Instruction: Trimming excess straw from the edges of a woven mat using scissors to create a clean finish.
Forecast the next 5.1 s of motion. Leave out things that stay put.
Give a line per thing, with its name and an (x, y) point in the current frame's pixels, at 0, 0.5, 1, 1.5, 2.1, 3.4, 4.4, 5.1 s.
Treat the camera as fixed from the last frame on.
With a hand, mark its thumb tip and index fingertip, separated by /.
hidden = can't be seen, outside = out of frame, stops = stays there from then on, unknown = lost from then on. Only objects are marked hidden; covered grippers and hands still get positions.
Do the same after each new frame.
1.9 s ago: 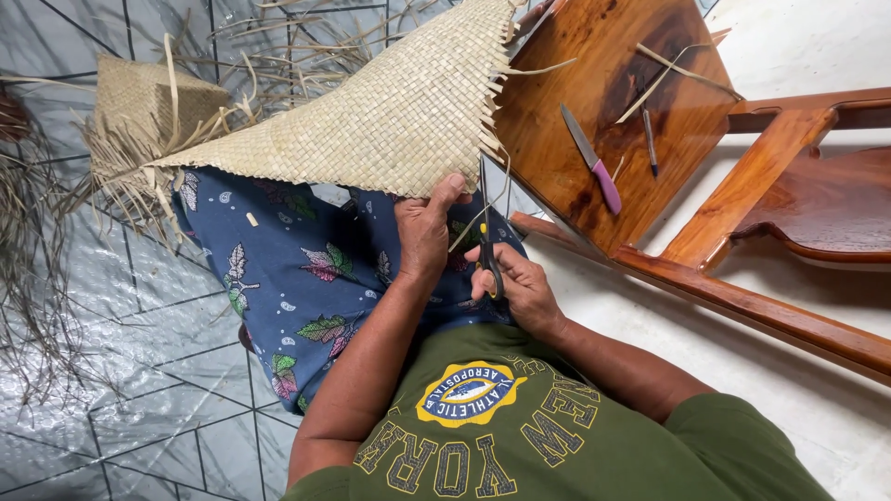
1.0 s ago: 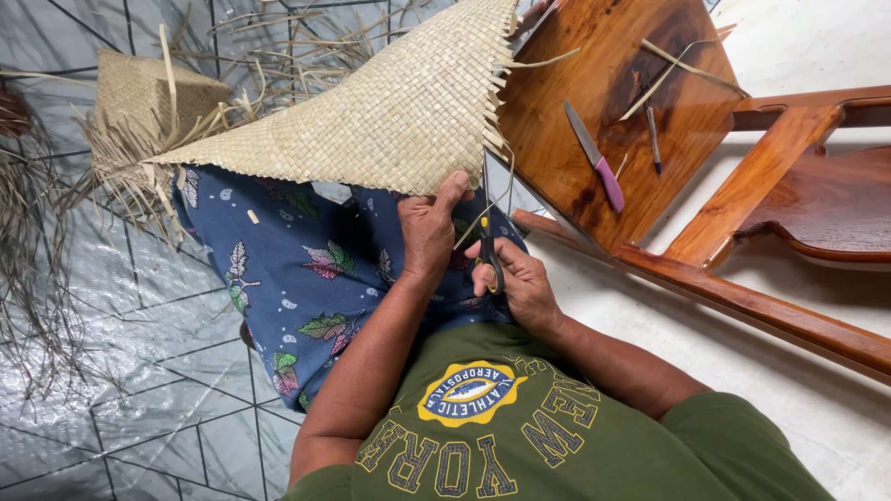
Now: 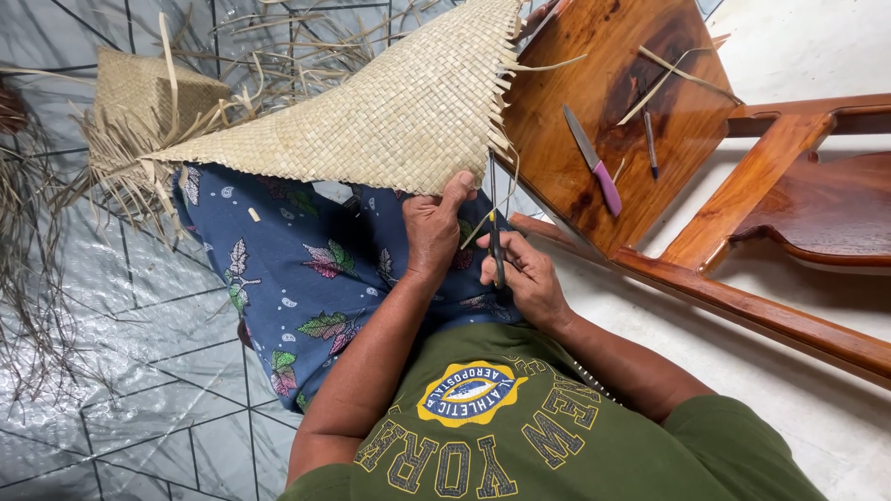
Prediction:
black and yellow scissors: (493, 218) (492, 213) (491, 213) (496, 218) (495, 211) (493, 206) (494, 205) (498, 198)
right hand: (484, 262)/(477, 245) (481, 256)/(474, 241) (479, 256)/(473, 243) (484, 260)/(479, 243) (486, 252)/(477, 238) (483, 248)/(476, 240) (487, 247)/(475, 234) (504, 232)/(481, 224)

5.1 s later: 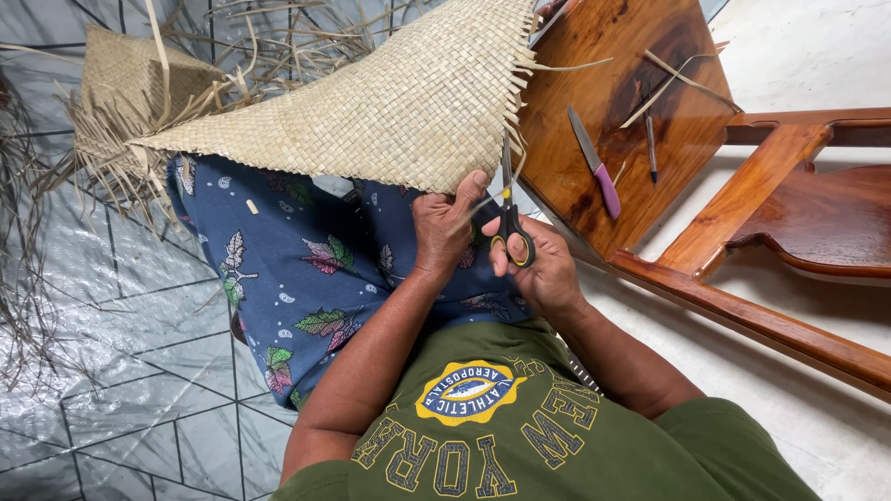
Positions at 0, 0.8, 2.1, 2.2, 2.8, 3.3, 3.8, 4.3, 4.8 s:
left hand: (477, 179)/(478, 198) (481, 182)/(480, 198) (482, 187)/(479, 189) (482, 187)/(478, 186) (480, 191)/(475, 186) (481, 185)/(479, 220) (482, 183)/(479, 219) (481, 185)/(476, 225) (481, 186)/(481, 219)
right hand: (511, 231)/(487, 221) (509, 226)/(486, 217) (498, 244)/(489, 232) stops

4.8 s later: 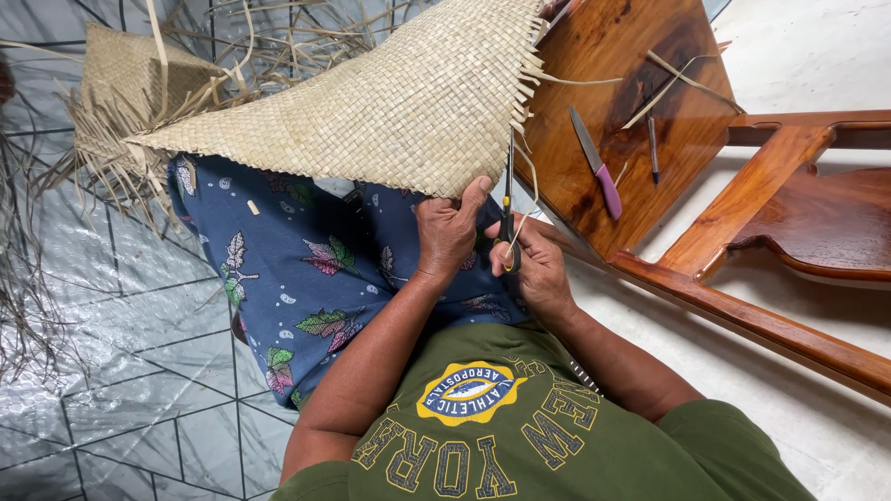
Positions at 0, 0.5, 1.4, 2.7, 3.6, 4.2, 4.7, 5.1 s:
woven straw mat: (411, 111) (414, 109) (426, 109) (436, 108) (432, 118) (442, 107) (423, 126) (322, 198)
black and yellow scissors: (507, 203) (507, 206) (503, 219) (537, 190) (431, 139) (439, 137) (428, 184) (380, 337)
left hand: (482, 184)/(482, 217) (483, 185)/(480, 222) (443, 170)/(454, 174) (441, 211)/(432, 237) (357, 244)/(363, 244) (415, 236)/(411, 220) (397, 260)/(401, 257) (296, 339)/(300, 338)
right hand: (497, 246)/(489, 232) (495, 244)/(488, 231) (497, 266)/(485, 240) (545, 205)/(538, 177) (431, 203)/(408, 166) (436, 201)/(412, 163) (445, 251)/(423, 210) (406, 373)/(384, 328)

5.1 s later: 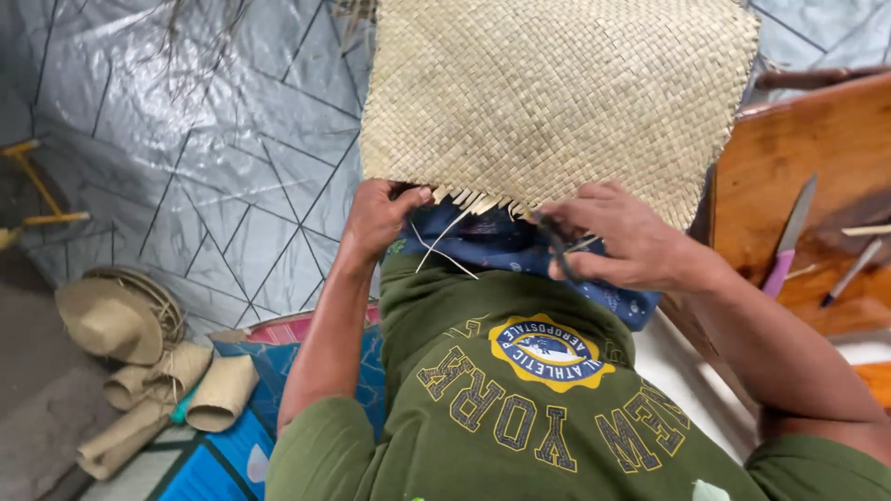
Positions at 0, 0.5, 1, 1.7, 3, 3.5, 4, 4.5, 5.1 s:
woven straw mat: (550, 86) (524, 78) (498, 72) (488, 71) (491, 67) (494, 68) (498, 66) (503, 63) (517, 54)
black and yellow scissors: (543, 227) (469, 178) (488, 178) (486, 177) (476, 159) (471, 161) (471, 164) (476, 165) (568, 117)
left hand: (432, 192)/(430, 195) (415, 180)/(412, 175) (407, 183)/(409, 178) (396, 180)/(405, 175) (404, 175)/(403, 175) (406, 177)/(404, 175) (408, 178)/(405, 175) (411, 180)/(409, 178) (359, 119)/(361, 127)
right hand: (551, 269)/(546, 223) (487, 207)/(498, 189) (524, 197)/(516, 193) (534, 185)/(506, 185) (519, 162)/(502, 175) (505, 177)/(503, 178) (510, 170)/(510, 165) (514, 179)/(509, 170) (564, 145)/(548, 108)

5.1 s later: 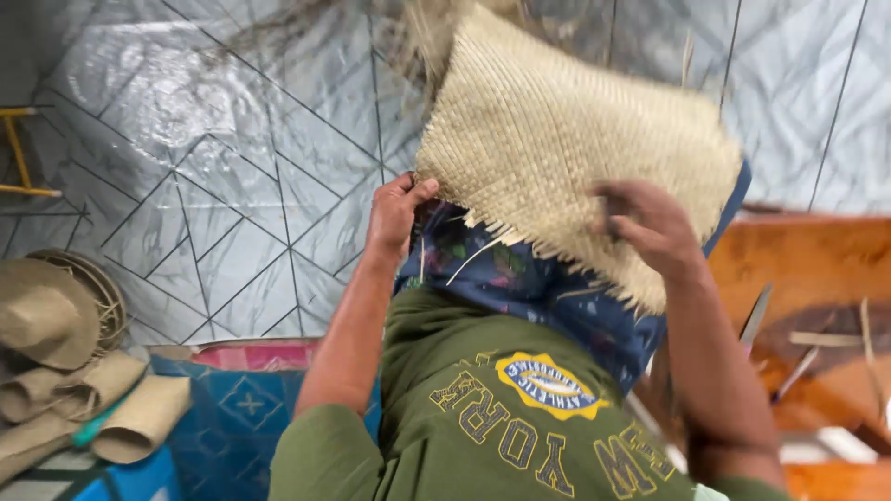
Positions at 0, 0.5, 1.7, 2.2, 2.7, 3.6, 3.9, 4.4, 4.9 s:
woven straw mat: (574, 160) (581, 183) (887, 271) (828, 273) (631, 280) (626, 202) stops
black and yellow scissors: (607, 212) (649, 228) outside (880, 305) (736, 383) (583, 346) (571, 315) (540, 323) (552, 319)
left hand: (436, 180)/(435, 187) (418, 109)/(427, 107) (771, 25)/outside (758, 49)/(776, 3) (592, 55)/outside (518, 310)/(498, 290) stops
right hand: (603, 231)/(591, 202) (640, 258)/(652, 240) outside (885, 343)/(865, 315) (697, 430)/(684, 381) (580, 391)/(569, 361) (565, 357)/(558, 329) (541, 364)/(539, 332) (543, 365)/(539, 332)

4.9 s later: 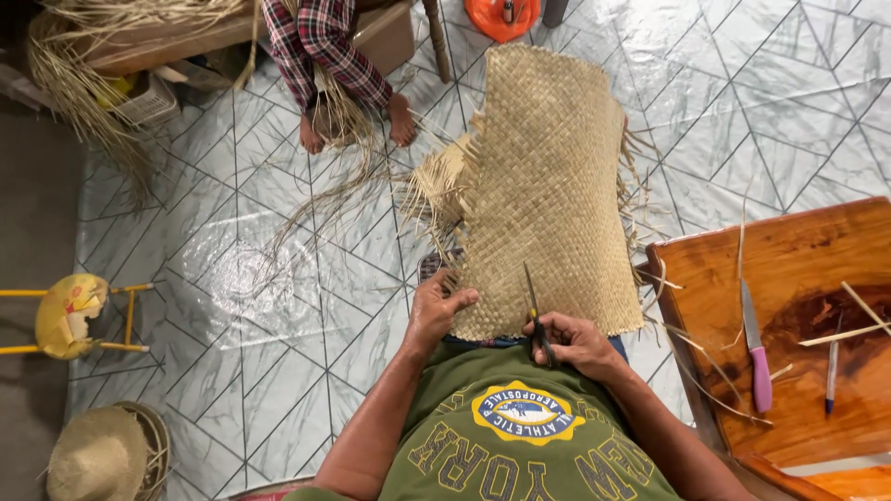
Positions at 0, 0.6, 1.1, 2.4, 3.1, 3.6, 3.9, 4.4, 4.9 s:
woven straw mat: (546, 195) (545, 190) (543, 189) (560, 209) (568, 199) (575, 194) (578, 189) (552, 205) (538, 211)
black and yellow scissors: (535, 316) (548, 305) (544, 300) (504, 283) (512, 295) (523, 293) (607, 290) (719, 262) (664, 268)
left hand: (485, 291)/(470, 283) (484, 289)/(468, 280) (483, 290)/(468, 277) (466, 257)/(466, 253) (462, 265)/(459, 266) (487, 268)/(482, 259) (496, 260)/(483, 262) (420, 274)/(414, 275) (409, 284)/(404, 284)
right hand: (535, 358)/(528, 330) (540, 348)/(530, 319) (543, 338)/(530, 319) (516, 325)/(497, 306) (527, 331)/(504, 313) (545, 330)/(512, 318) (632, 332)/(587, 303) (735, 282)/(695, 267) (681, 284)/(645, 275)

